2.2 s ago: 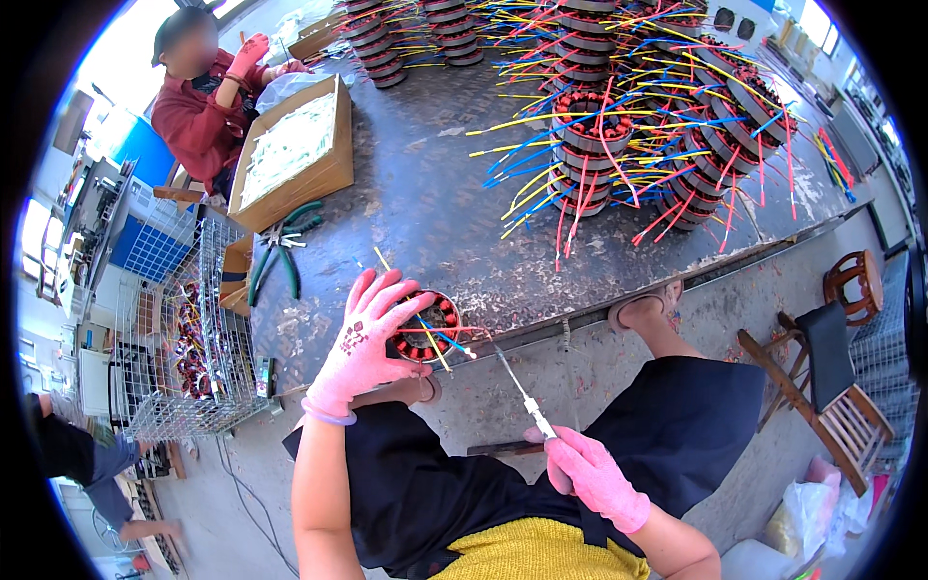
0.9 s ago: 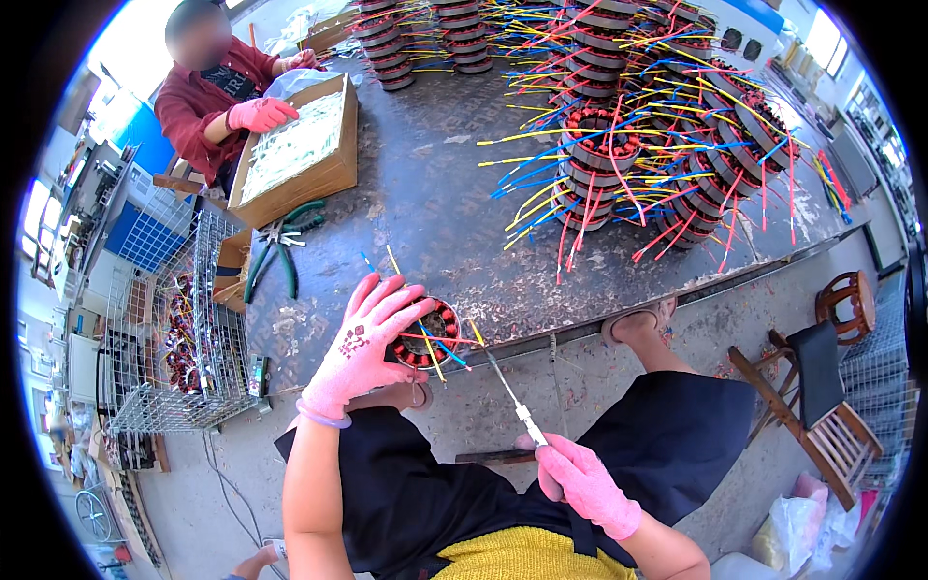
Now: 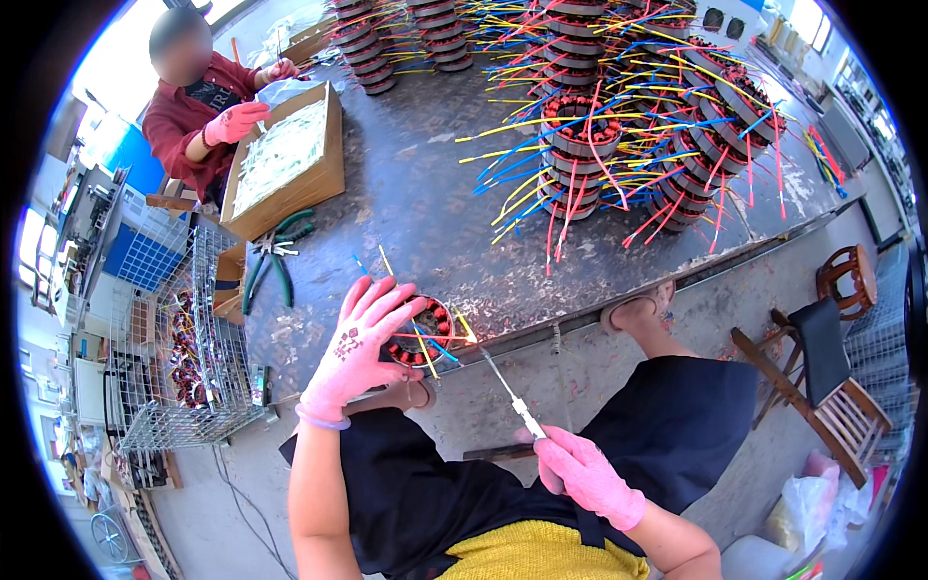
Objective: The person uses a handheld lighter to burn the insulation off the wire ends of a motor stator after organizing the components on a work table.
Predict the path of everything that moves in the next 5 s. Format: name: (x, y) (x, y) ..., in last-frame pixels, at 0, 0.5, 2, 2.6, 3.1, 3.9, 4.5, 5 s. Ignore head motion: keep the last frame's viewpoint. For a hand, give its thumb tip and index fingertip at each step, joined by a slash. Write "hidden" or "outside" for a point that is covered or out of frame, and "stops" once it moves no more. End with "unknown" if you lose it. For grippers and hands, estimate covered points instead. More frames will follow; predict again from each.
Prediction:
slim handheld gas torch lighter: (526, 415) (525, 416) (523, 416) (522, 414) (521, 414) (565, 411) (588, 412) (634, 404)
motor stator with colored wires: (418, 332) hidden hidden (414, 331) (413, 331) (399, 293) (394, 290) (399, 206)
right hand: (541, 444)/(518, 440) (540, 445)/(517, 438) (538, 444)/(515, 440) (537, 444)/(515, 440) (538, 444)/(515, 440) (578, 444)/(553, 434) (603, 441)/(575, 436) (645, 438)/(616, 426)

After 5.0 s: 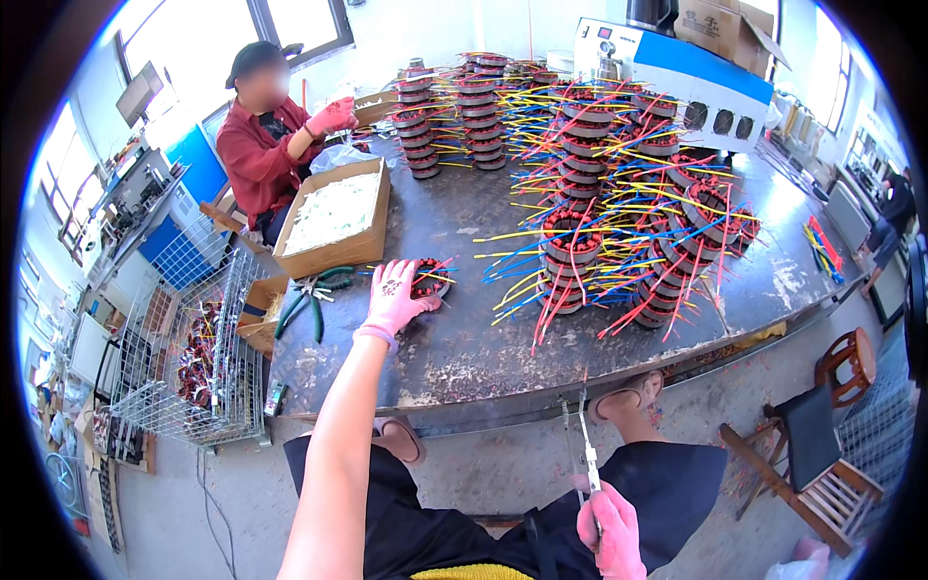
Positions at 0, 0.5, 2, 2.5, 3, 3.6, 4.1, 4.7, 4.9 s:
slim handheld gas torch lighter: (592, 464) (626, 455) (515, 465) (503, 472) (494, 471) stops
motor stator with colored wires: (571, 233) (571, 233) (416, 373) stops
left hand: (437, 306)/(412, 262) (551, 225)/(525, 196) (449, 400)/(421, 334) (411, 405)/(407, 337) (416, 405)/(407, 338) stops
right hand: (597, 492)/(575, 483) (628, 486)/(614, 505) (521, 489)/(508, 483) (511, 495)/(498, 491) (503, 494)/(489, 491) stops

